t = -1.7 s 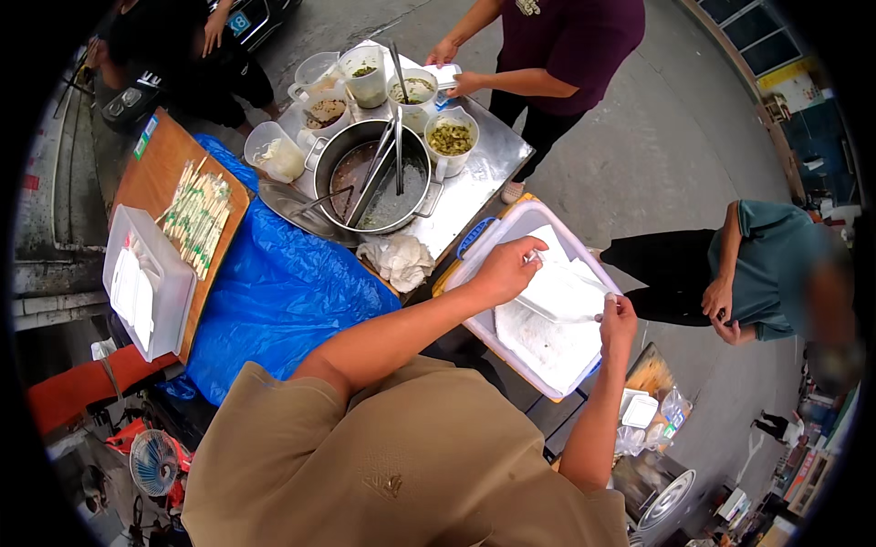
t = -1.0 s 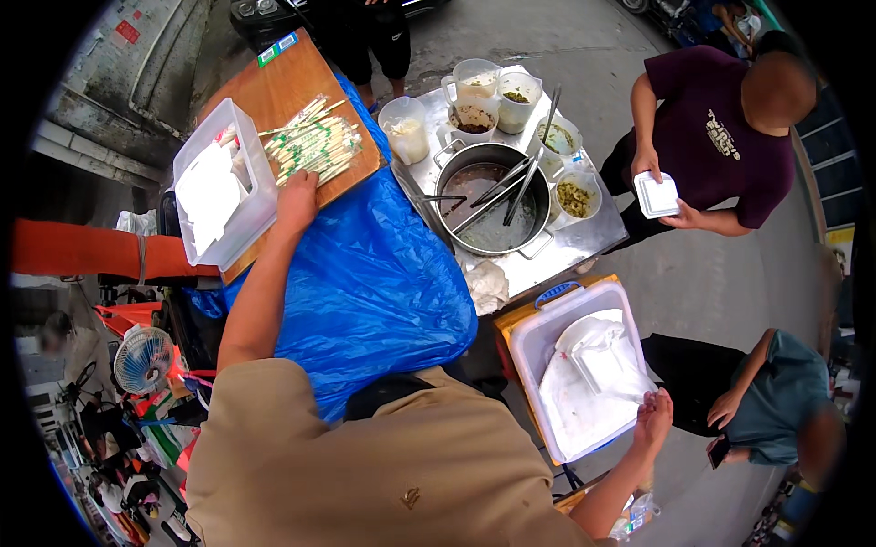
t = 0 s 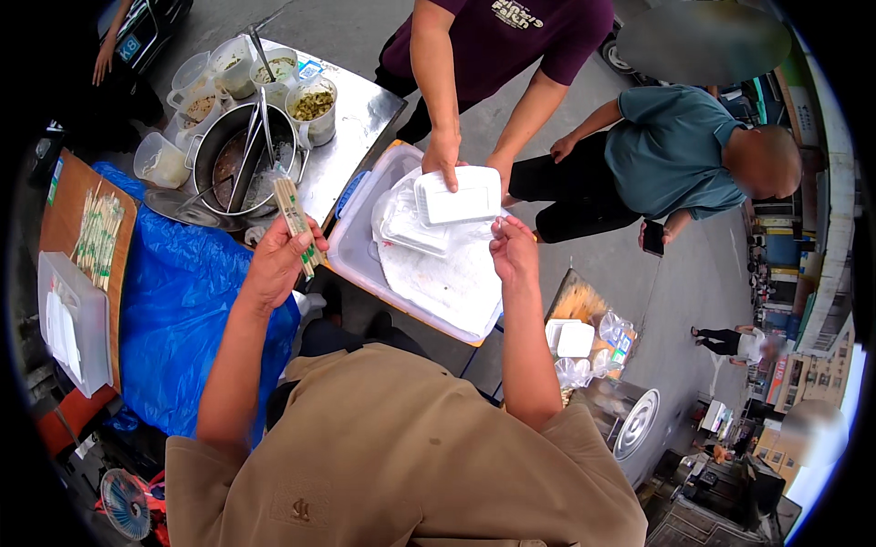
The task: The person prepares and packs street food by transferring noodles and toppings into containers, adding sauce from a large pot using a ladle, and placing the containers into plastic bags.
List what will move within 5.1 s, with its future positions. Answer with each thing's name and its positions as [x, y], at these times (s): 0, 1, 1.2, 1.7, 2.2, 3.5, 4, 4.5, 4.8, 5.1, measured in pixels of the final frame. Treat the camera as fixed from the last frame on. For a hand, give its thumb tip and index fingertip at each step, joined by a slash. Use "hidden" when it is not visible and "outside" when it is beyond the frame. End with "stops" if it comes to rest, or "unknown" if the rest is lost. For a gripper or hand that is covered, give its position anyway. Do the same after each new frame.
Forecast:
clear plastic carrier bag: [427, 230] [423, 229] [411, 229] [415, 226] [419, 222] [428, 214] [424, 212] [426, 214] [433, 224] [418, 214]
closed white foam box: [458, 196] [458, 196] [423, 202] [430, 220] [434, 216] [429, 200] [425, 205] [427, 212] stops
bunch of wrapped disposable chopsticks: [294, 223] [340, 204] [350, 203] [353, 184] [398, 180] [384, 141] [414, 160] [393, 154] [440, 152] [467, 194]
left hand: [307, 234]/[313, 223] [362, 203]/[358, 200] [368, 201]/[364, 198] [372, 192]/[370, 190] [381, 211]/[377, 199] [398, 181]/[387, 171] [408, 177]/[402, 171] [395, 172]/[388, 171] [458, 166]/[461, 180] [485, 214]/[481, 219]
right hand: [502, 222]/[508, 217] [489, 215]/[490, 211] [450, 205]/[454, 209] [455, 233]/[457, 239] [457, 228]/[459, 237] [476, 233]/[473, 229] [465, 231]/[462, 224] [471, 224]/[470, 217] [475, 223]/[473, 215] [485, 224]/[488, 215]

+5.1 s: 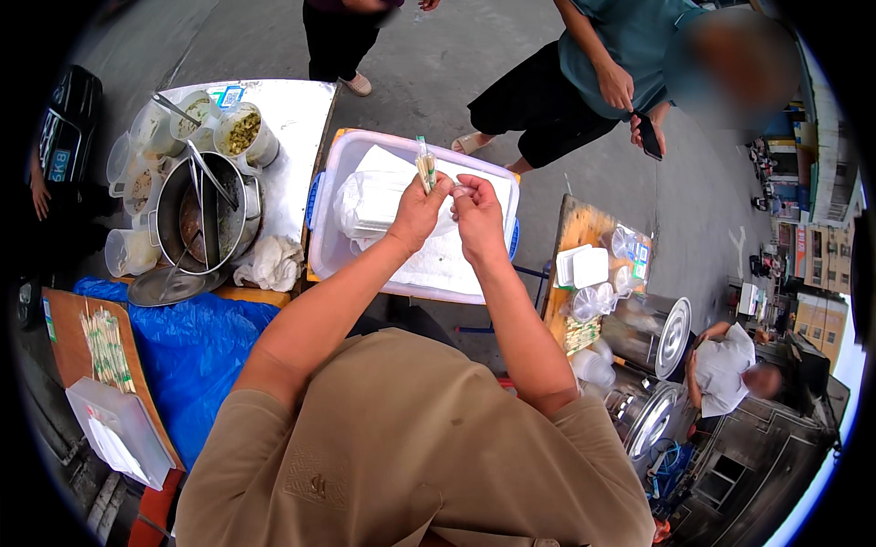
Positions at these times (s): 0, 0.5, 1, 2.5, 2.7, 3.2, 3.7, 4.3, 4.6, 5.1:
open white foam clamshell box: hidden hidden hidden [268, 454] [231, 421] [139, 456] [166, 490] [148, 454] [149, 473] [277, 506]
blue plastic sheet: [192, 349] [192, 349] [192, 349] [208, 402] [198, 412] [174, 408] stops
pair of long wooden chopsticks: hidden hidden hidden hidden hidden [263, 449] [224, 403] [246, 372] [241, 381] [227, 411]
left hand: [452, 182]/[451, 186] [420, 208]/[417, 191] [279, 348]/[273, 340] [265, 468]/[266, 453] [231, 447]/[232, 440] [148, 484]/[146, 477] [185, 514]/[182, 509] [161, 475]/[152, 467] [166, 498]/[158, 491] [292, 526]/[280, 514]
right hand: [456, 190]/[457, 180] [451, 186]/[452, 173] [443, 175]/[445, 162] [173, 291]/[177, 292] [132, 321]/[135, 320] [251, 423]/[247, 424] [229, 396]/[225, 392] [240, 366]/[242, 368] [237, 378]/[239, 381] [225, 397]/[225, 394]

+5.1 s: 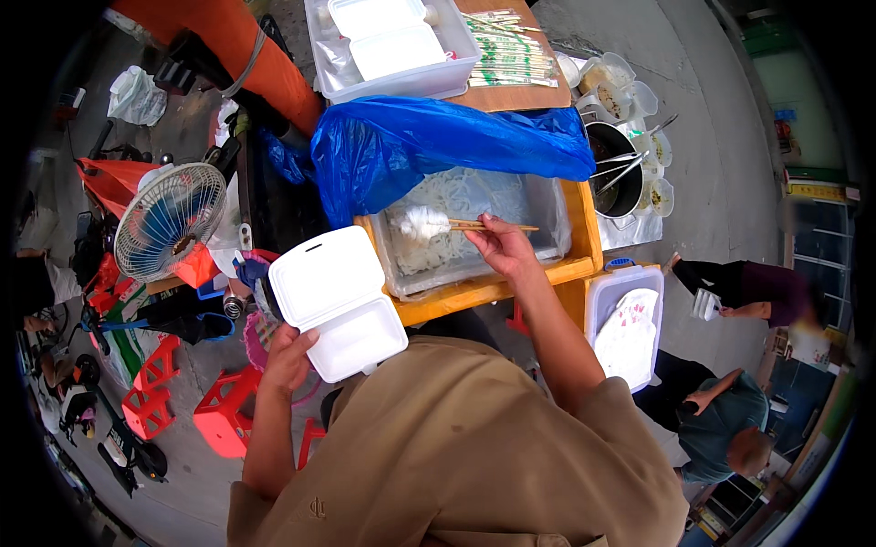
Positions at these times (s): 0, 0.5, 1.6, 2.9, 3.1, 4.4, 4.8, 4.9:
open white foam clamshell box: [338, 304] [394, 216] [392, 230] [446, 230] [449, 229] outside hidden hidden
pair of long wooden chopsticks: [482, 226] [563, 224] [517, 200] [561, 239] [560, 254] [414, 270] stops
portion of white noodles: [423, 224] [476, 224] [395, 247] [445, 243] [455, 246] hidden hidden hidden
left hand: [315, 335]/[314, 307] [368, 223]/[373, 216] [340, 235]/[381, 221] [376, 224]/[442, 209] [377, 197]/[430, 200] outside unknown
right hand: [485, 217]/[483, 216] [584, 208]/[574, 213] [511, 187]/[515, 189] [566, 221]/[557, 224] [569, 237]/[554, 237] [498, 345]/[505, 342] [480, 374]/[472, 381] [480, 373]/[472, 379]

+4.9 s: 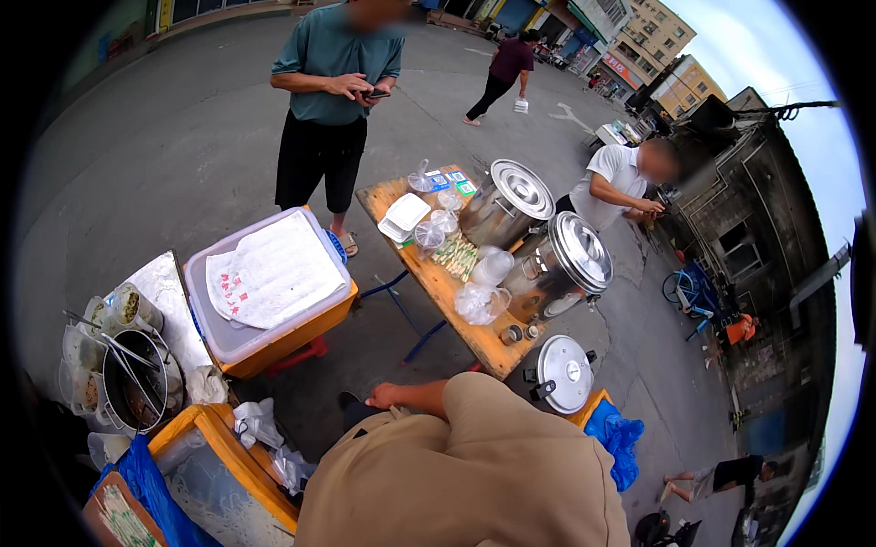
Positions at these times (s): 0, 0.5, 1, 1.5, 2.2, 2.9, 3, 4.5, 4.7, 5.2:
blue plastic sheet: [153, 499] [153, 499] [189, 528] [200, 514] [148, 447] stops
clear plastic carrier bag: hidden hidden hidden [270, 423] [285, 391] [366, 323] [365, 320] [330, 241] [328, 243] [342, 254]
right hand: [365, 404]/[377, 402] [365, 398]/[371, 397] [325, 417]/[329, 416] [256, 405]/[254, 405] [307, 377]/[312, 372] [386, 319]/[396, 322] [391, 315]/[400, 319] [341, 251]/[349, 249] [344, 252]/[351, 254] [353, 248]/[354, 230]

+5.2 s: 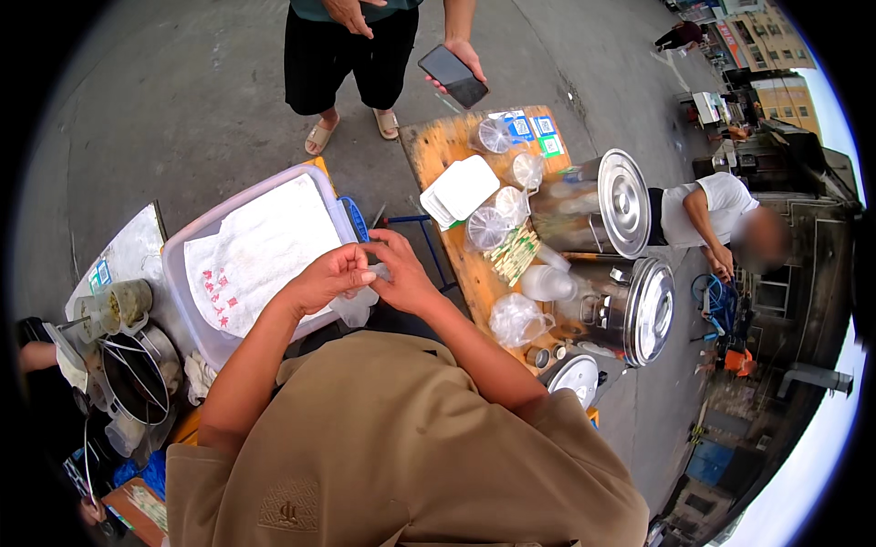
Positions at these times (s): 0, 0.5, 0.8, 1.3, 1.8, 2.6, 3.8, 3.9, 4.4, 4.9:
clear plastic carrier bag: [356, 294] [347, 279] [303, 272] [277, 280] [291, 259] [301, 263] [294, 269] [293, 265] [287, 267] [284, 268]
closed white foam box: [467, 186] [467, 186] [460, 188] [456, 188] [413, 196] [300, 264] [292, 267] stops
bagged cup of dark food: [494, 134] [494, 134] [494, 134] [494, 134] [494, 134] [494, 134] [494, 134] [494, 134] [487, 138] [454, 137]
left hand: [366, 269]/[355, 269] [288, 273]/[293, 269] [250, 284]/[252, 278] [234, 306]/[238, 302] [244, 282]/[251, 279] [271, 294]/[276, 287] [233, 308]/[236, 311] [232, 310]/[236, 313] [231, 307]/[234, 312] [235, 300]/[235, 297]
right hand: [375, 268]/[379, 241] [400, 252]/[394, 250] [469, 181]/[482, 172] [472, 179]/[471, 178] [433, 183]/[427, 181] [325, 222]/[328, 223] [460, 162]/[466, 154] [507, 150]/[520, 139] [500, 118]/[507, 117] [503, 101]/[491, 97]

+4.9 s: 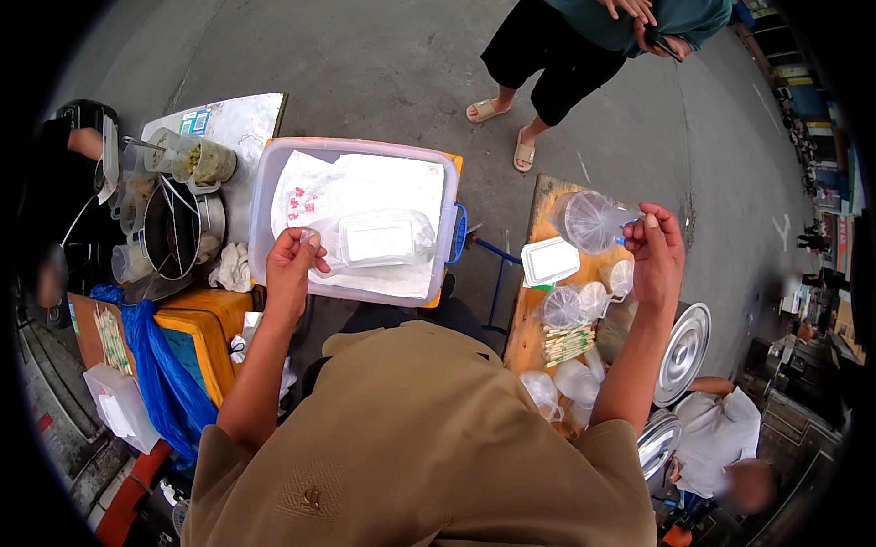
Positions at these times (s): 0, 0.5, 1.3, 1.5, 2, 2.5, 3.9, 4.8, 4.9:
clear plastic carrier bag: [376, 239] [348, 244] [376, 237] [374, 240] [375, 245] [374, 246] [364, 243] [419, 238] [454, 228]
bagged cup of dark food: [591, 222] [344, 241] [377, 237] [372, 247] [372, 247] [372, 247] [372, 247] [420, 243] [457, 233]
wrapped pair of disposable chopsticks: hidden hidden hidden hidden [573, 325] [488, 237] hidden hidden hidden
left hand: [315, 238]/[316, 235] [320, 240]/[323, 237] [349, 234]/[346, 222] [340, 233]/[338, 224] [330, 243]/[324, 235] [342, 244]/[341, 242] [349, 243]/[360, 218] [413, 216]/[426, 204] [428, 223]/[440, 201]
right hand: [649, 218]/[641, 207] [383, 244]/[376, 229] [383, 288]/[386, 274] [539, 277]/[540, 272] [565, 326]/[566, 331] [529, 281]/[530, 274] [377, 246]/[383, 223] [434, 225]/[425, 230] [486, 219]/[472, 223]

